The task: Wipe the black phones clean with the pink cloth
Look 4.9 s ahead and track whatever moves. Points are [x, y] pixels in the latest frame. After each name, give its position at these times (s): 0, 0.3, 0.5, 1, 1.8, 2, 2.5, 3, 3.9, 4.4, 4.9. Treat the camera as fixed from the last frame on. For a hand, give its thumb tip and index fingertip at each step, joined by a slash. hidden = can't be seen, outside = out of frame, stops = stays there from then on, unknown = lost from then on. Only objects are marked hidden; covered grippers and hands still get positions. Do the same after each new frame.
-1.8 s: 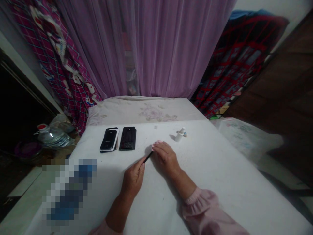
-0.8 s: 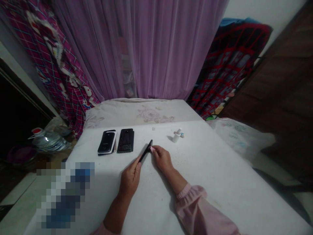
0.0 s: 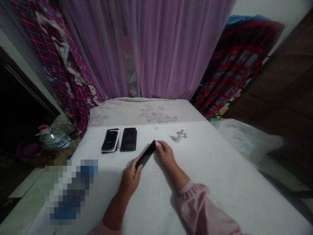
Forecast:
black smartphone: [146, 155] [146, 155] [147, 156] [154, 155] [158, 159] [157, 159] [149, 160] [147, 162] [150, 168] [146, 164] [167, 166]
small pink cloth: [158, 145] [158, 141] [160, 144] [168, 140] [165, 148] [165, 147] [159, 154] [156, 155] [158, 163] [164, 160] [182, 152]
left hand: [140, 165]/[141, 158] [140, 165]/[142, 158] [140, 164]/[142, 158] [150, 165]/[149, 160] [155, 155]/[155, 155] [154, 157]/[153, 156] [141, 162]/[140, 161] [138, 168]/[137, 165] [145, 169]/[146, 169] [142, 165]/[141, 164] [166, 167]/[163, 164]
right hand: [157, 144]/[155, 143] [157, 141]/[154, 140] [159, 143]/[156, 142] [167, 142]/[164, 139] [166, 150]/[161, 145] [165, 150]/[161, 144] [158, 156]/[155, 151] [156, 156]/[150, 152] [161, 166]/[155, 161] [162, 161]/[158, 159] [184, 150]/[179, 153]

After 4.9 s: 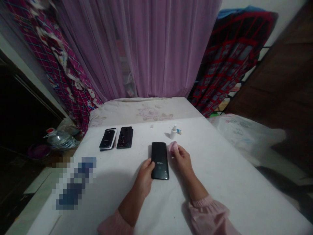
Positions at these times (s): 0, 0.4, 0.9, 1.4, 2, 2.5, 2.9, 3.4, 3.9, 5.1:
black smartphone: [159, 161] [176, 162] [174, 162] [159, 157] stops
small pink cloth: [173, 147] [180, 147] [179, 146] [163, 142] [165, 142] [158, 149] [158, 142] [160, 148] [159, 154] [152, 152]
left hand: [157, 161]/[156, 159] [173, 168]/[175, 162] [147, 166]/[143, 152] [136, 163]/[134, 152] [156, 172]/[151, 155] [162, 174]/[162, 158] [162, 174]/[163, 159] [164, 172]/[160, 160] [161, 171]/[160, 159] [160, 172]/[160, 162]
right hand: [174, 145]/[170, 148] [179, 145]/[177, 145] [177, 145]/[175, 145] [162, 142]/[161, 142] [164, 143]/[162, 139] [160, 149]/[156, 148] [159, 143]/[156, 141] [161, 148]/[157, 148] [160, 153]/[157, 154] [152, 152]/[149, 153]

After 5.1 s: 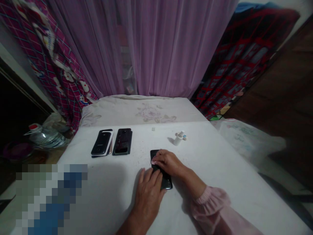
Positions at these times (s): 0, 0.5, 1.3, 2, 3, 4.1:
small pink cloth: [154, 161] [151, 157] [153, 166] [157, 153] [163, 164] [182, 159]
left hand: [164, 186]/[163, 173] [161, 188]/[163, 177] [161, 187]/[163, 177] [162, 188]/[163, 176] [161, 187]/[163, 176] [154, 161]/[163, 158]
right hand: [154, 161]/[151, 162] [151, 159]/[149, 160] [154, 164]/[150, 166] [157, 155]/[155, 154] [163, 164]/[161, 165] [184, 156]/[180, 152]

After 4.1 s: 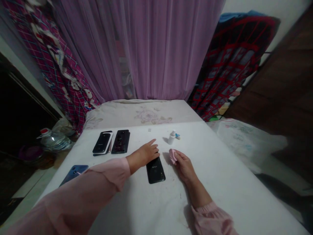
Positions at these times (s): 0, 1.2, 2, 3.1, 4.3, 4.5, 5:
black smartphone: [155, 168] [154, 167] [153, 169] [155, 162] [155, 156] stops
small pink cloth: [173, 155] [161, 152] [151, 157] [157, 156] [163, 155] [170, 153] [165, 154]
left hand: [149, 159]/[157, 156] [153, 180]/[156, 170] [146, 183]/[155, 175] [149, 174]/[155, 168] [150, 167]/[153, 162] stops
right hand: [174, 152]/[172, 150] [161, 153]/[159, 152] [154, 157]/[152, 158] [159, 156]/[156, 156] [164, 157]/[160, 156] [171, 154]/[168, 153] [166, 157]/[163, 155]

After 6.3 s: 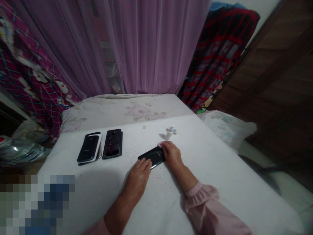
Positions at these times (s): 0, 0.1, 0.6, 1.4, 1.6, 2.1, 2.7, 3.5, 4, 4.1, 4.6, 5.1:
small pink cloth: [161, 144] [160, 145] [159, 146] [151, 148] [144, 153] [153, 149] [157, 153] [157, 163] [148, 164] [149, 163] [150, 163] [150, 157]
left hand: [147, 168]/[152, 163] [147, 168]/[152, 163] [149, 169]/[152, 164] [147, 168]/[141, 154] [146, 168]/[141, 153] [147, 168]/[141, 152] [147, 168]/[141, 153] [145, 169]/[140, 152] [141, 171]/[140, 152] [141, 172]/[139, 152] [145, 171]/[140, 151] [144, 170]/[139, 149]
right hand: [163, 145]/[159, 145] [161, 146]/[156, 146] [161, 147]/[156, 147] [154, 151]/[149, 151] [146, 156]/[141, 156] [156, 151]/[151, 151] [160, 157]/[153, 155] [159, 169]/[153, 167] [148, 172]/[142, 171] [151, 170]/[145, 170] [152, 169]/[146, 170] [150, 162]/[144, 162]

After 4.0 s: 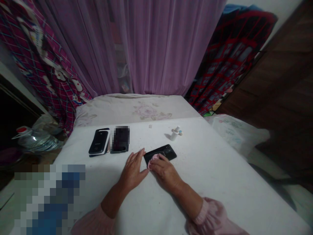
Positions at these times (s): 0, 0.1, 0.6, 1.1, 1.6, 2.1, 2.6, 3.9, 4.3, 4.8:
black smartphone: [159, 156] [160, 156] [160, 156] [160, 157] [156, 159] [160, 158] [159, 158] [158, 157] [160, 160] [158, 166]
small pink cloth: [153, 161] [154, 161] [155, 161] [155, 155] [158, 148] [152, 152] [167, 148] [170, 150] [171, 156] [151, 151]
left hand: [145, 168]/[145, 149] [145, 168]/[145, 149] [149, 168]/[145, 148] [149, 167]/[144, 147] [148, 167]/[144, 147] [147, 167]/[144, 147] [148, 167]/[145, 147] [148, 167]/[145, 147] [144, 162]/[143, 148] [149, 167]/[153, 161]
right hand: [153, 169]/[147, 168] [155, 167]/[150, 167] [156, 166]/[150, 166] [155, 160]/[149, 159] [159, 151]/[155, 151] [155, 155]/[150, 154] [169, 152]/[164, 150] [173, 153]/[167, 150] [174, 159]/[168, 157] [156, 152]/[150, 152]

